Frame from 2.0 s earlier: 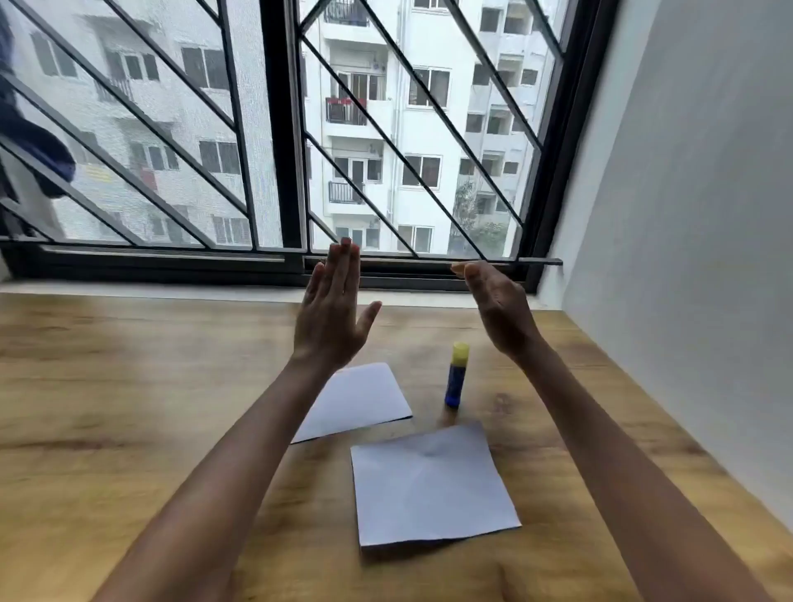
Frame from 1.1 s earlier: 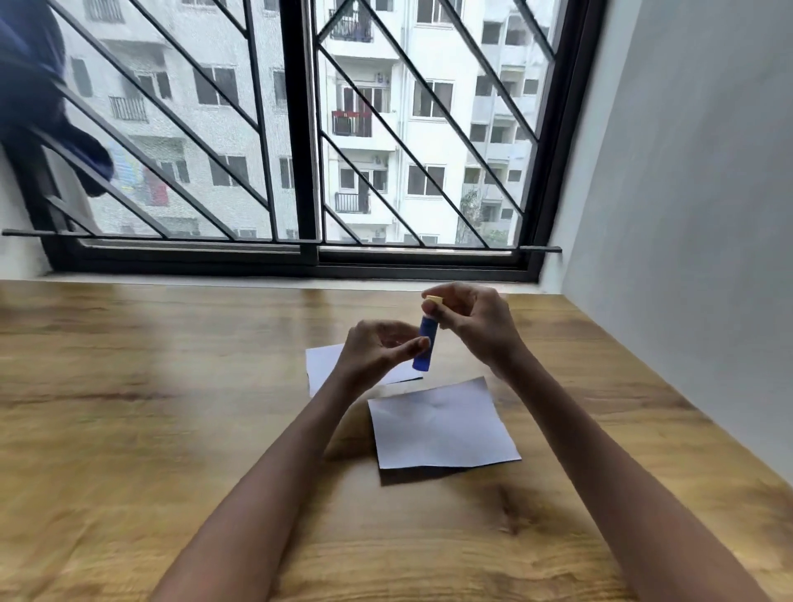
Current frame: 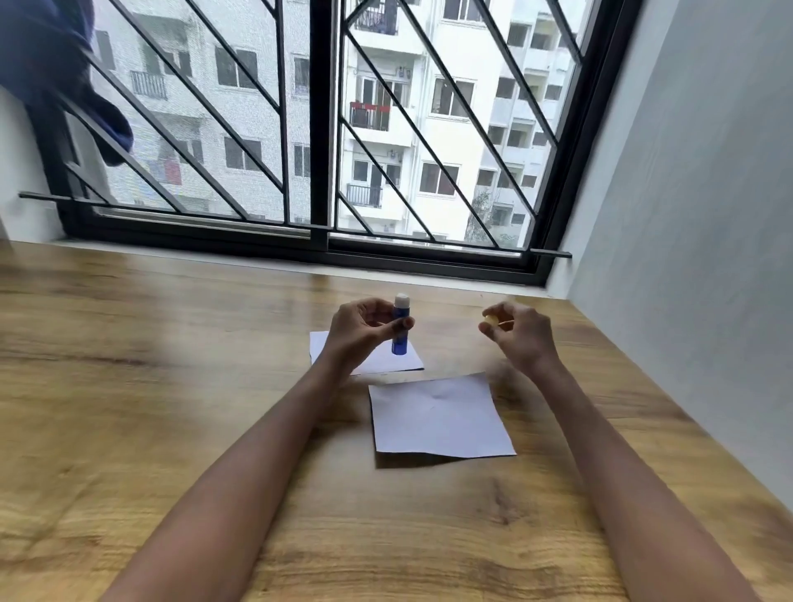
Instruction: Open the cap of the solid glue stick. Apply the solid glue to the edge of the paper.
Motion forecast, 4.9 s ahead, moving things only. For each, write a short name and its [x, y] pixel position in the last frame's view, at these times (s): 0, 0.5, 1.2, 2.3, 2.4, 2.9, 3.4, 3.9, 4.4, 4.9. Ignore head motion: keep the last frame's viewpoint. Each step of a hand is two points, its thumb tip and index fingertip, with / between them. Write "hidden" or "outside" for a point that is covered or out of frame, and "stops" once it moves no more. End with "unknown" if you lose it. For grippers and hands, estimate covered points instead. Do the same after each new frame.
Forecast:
blue glue stick: [400, 328] [395, 324] [391, 317] [393, 308] [393, 313] [398, 307] [396, 293] [402, 294] stops
yellow glue stick cap: [491, 321] [488, 332] [485, 348] stops
creased white paper sheet: [439, 417] [439, 417] [479, 409] [459, 417] stops
left hand: [413, 323]/[405, 316] [407, 320]/[396, 313] [402, 313]/[392, 307] [403, 302]/[391, 298] [403, 306]/[391, 301] [405, 300]/[400, 298] [396, 285]/[393, 292] [406, 290]/[399, 292] [407, 293]/[403, 293] [410, 297]/[405, 295]
right hand: [480, 326]/[486, 315] [476, 346]/[484, 327] [514, 366]/[491, 366] [446, 372]/[480, 352] [447, 356]/[473, 342] [402, 341]/[410, 330] [396, 318]/[408, 310] [421, 297]/[404, 316] [423, 303]/[406, 317] [418, 307]/[402, 317]

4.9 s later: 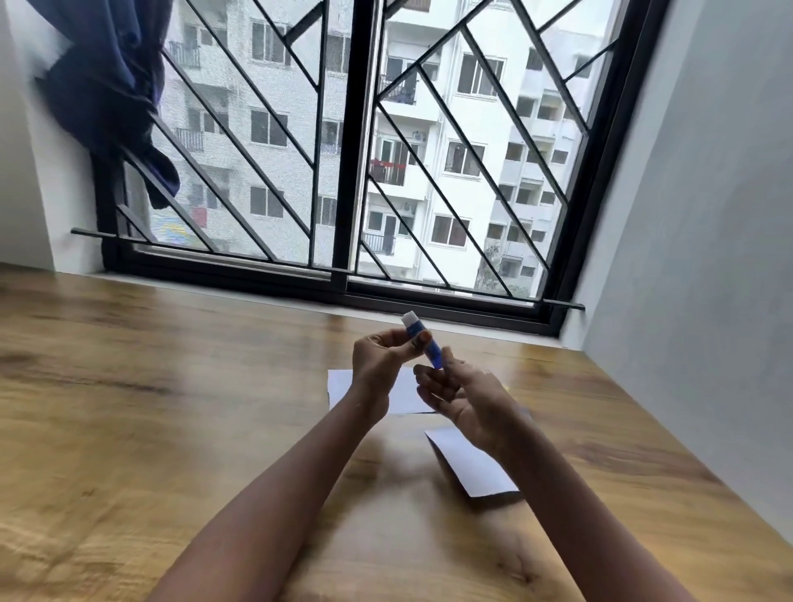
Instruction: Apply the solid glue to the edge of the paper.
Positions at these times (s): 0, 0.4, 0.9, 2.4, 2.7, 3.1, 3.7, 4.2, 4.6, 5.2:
blue glue stick: [425, 340] [435, 348] [431, 344] [437, 344] [477, 338] [478, 341] [362, 360] [322, 379] [314, 382] [343, 372]
flat white paper sheet: [394, 392] [394, 392] [394, 392] [394, 392] [386, 393] [372, 422] [353, 425] [364, 425] stops
left hand: [430, 338]/[426, 336] [439, 345]/[435, 341] [435, 341]/[432, 339] [444, 348]/[440, 340] [380, 382]/[382, 371] [369, 418]/[357, 403] [320, 423]/[331, 372] [321, 430]/[334, 364] [322, 432]/[334, 369] [324, 433]/[332, 359]
right hand: [439, 348]/[423, 358] [446, 353]/[428, 368] [446, 347]/[431, 360] [449, 343]/[426, 354] [484, 337]/[468, 334] [485, 336]/[478, 329] [347, 363]/[343, 371] [311, 390]/[315, 389] [303, 391]/[308, 392] [334, 384]/[336, 383]

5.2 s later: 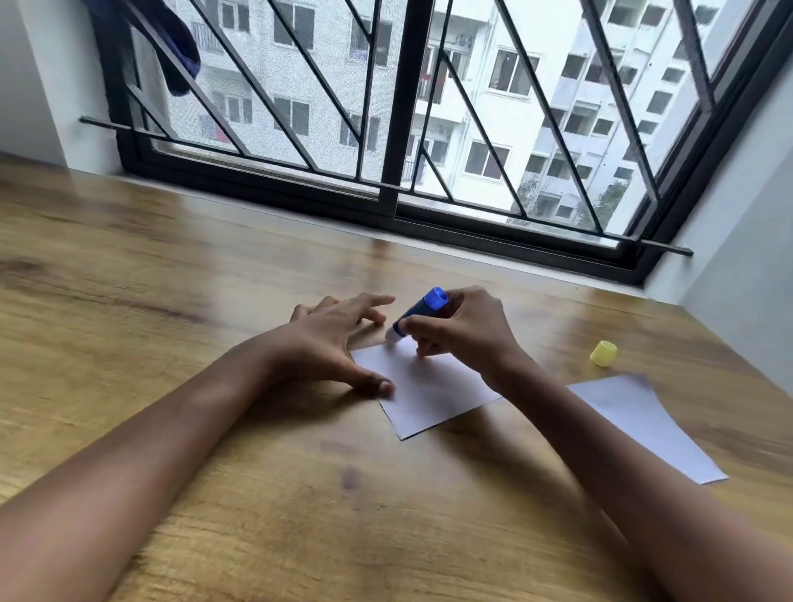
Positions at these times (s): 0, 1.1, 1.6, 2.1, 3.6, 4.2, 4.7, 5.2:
blue glue stick: [418, 314] [474, 307] [485, 307] [486, 307] [554, 361] [526, 355] [440, 396] [461, 387]
left hand: [398, 390]/[400, 295] [398, 394]/[438, 366] [416, 370]/[438, 363] [442, 392]/[469, 351] [443, 392]/[467, 354] [441, 389]/[464, 350] [431, 384]/[463, 348] [438, 390]/[462, 350]
right hand: [405, 327]/[407, 326] [462, 318]/[464, 317] [473, 317]/[476, 317] [475, 316]/[478, 320] [539, 374]/[547, 375] [512, 370]/[508, 366] [424, 415]/[420, 410] [444, 410]/[442, 395]

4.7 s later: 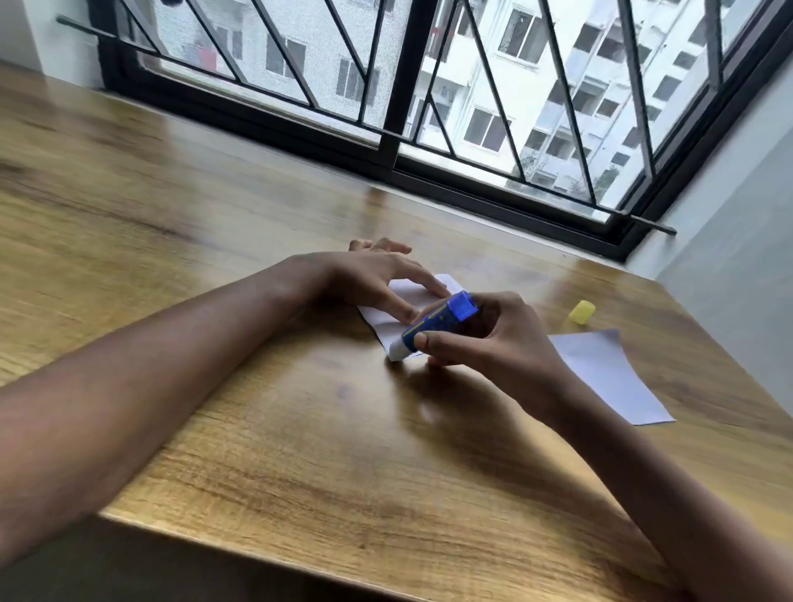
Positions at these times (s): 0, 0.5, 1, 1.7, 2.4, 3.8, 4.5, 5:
blue glue stick: [432, 325] [452, 321] [488, 312] [522, 305] [580, 273] [452, 326] [510, 322] [530, 322]
flat white paper sheet: [409, 313] [409, 313] [409, 313] [409, 313] [409, 323] [431, 313] stops
left hand: [422, 320]/[454, 292] [429, 326]/[453, 296] [431, 326]/[454, 295] [431, 325]/[455, 295] [451, 311]/[418, 268] [432, 318]/[440, 287] stops
right hand: [416, 341]/[413, 336] [434, 339]/[434, 327] [470, 329]/[470, 317] [506, 319]/[508, 312] [558, 273]/[553, 278] [430, 340]/[434, 331] [492, 337]/[495, 331] [511, 338]/[511, 333]

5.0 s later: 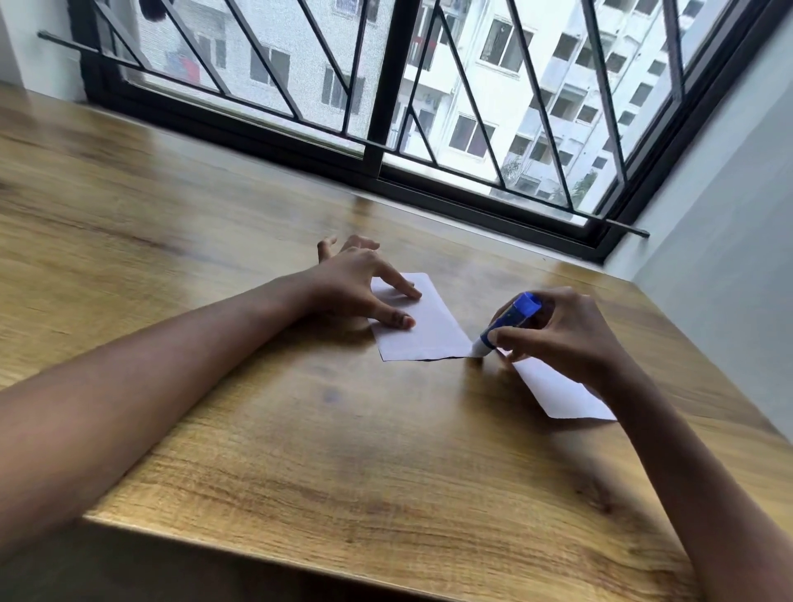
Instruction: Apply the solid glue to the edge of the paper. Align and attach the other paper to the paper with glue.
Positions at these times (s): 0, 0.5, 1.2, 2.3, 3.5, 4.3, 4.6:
blue glue stick: [507, 324] [530, 252] [481, 259] [491, 242] stops
flat white paper sheet: [416, 319] [416, 319] [416, 319] [418, 309] [502, 296] [480, 302] [480, 309]
creased white paper sheet: [560, 389] [560, 389] [560, 389] [560, 389] [596, 377] [705, 288] [575, 237]
left hand: [417, 322]/[421, 292] [414, 328]/[427, 298] [409, 322]/[427, 303] [407, 317]/[410, 227] [462, 283]/[458, 261] [445, 278]/[449, 262] [437, 270]/[454, 269]
right hand: [490, 339]/[490, 335] [525, 249]/[524, 238] [470, 268]/[486, 254] [420, 284]/[435, 277] [584, 353]/[605, 364] [695, 276]/[690, 277] [562, 264]/[562, 254]

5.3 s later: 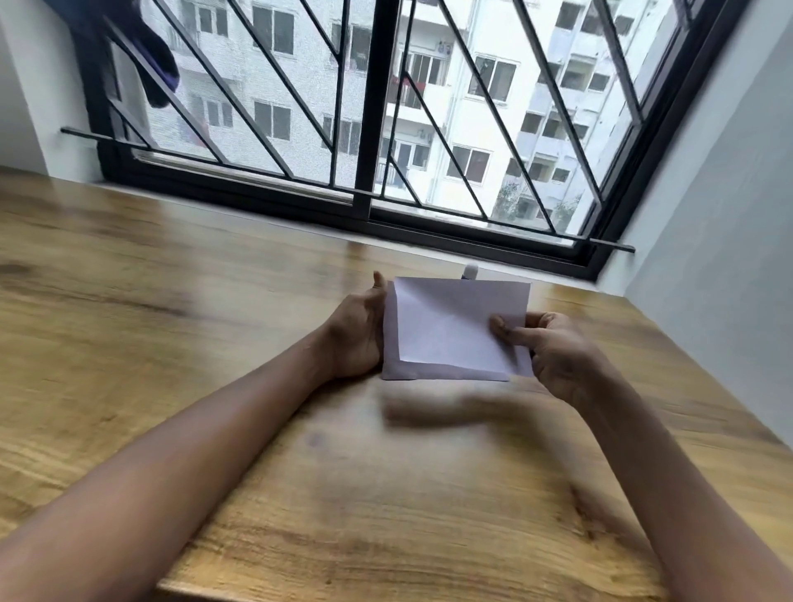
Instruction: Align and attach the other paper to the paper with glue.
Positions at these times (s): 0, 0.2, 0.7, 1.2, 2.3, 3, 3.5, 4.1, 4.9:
creased white paper sheet: [461, 325] [457, 327] [455, 330] [455, 333] [453, 334] [452, 331] [443, 324] [439, 324] [435, 317]
left hand: [387, 270]/[432, 293] [389, 272]/[434, 290] [385, 267]/[436, 288] [385, 268]/[436, 289] [390, 267]/[437, 288] [393, 283]/[433, 285] [380, 280]/[424, 277] [380, 273]/[423, 275] [378, 263]/[422, 262]
right hand: [490, 324]/[488, 320] [486, 327]/[485, 321] [483, 327]/[479, 321] [483, 326]/[482, 323] [480, 329]/[477, 325] [474, 324]/[484, 310] [474, 347]/[501, 315] [467, 352]/[490, 329] [476, 345]/[484, 335]

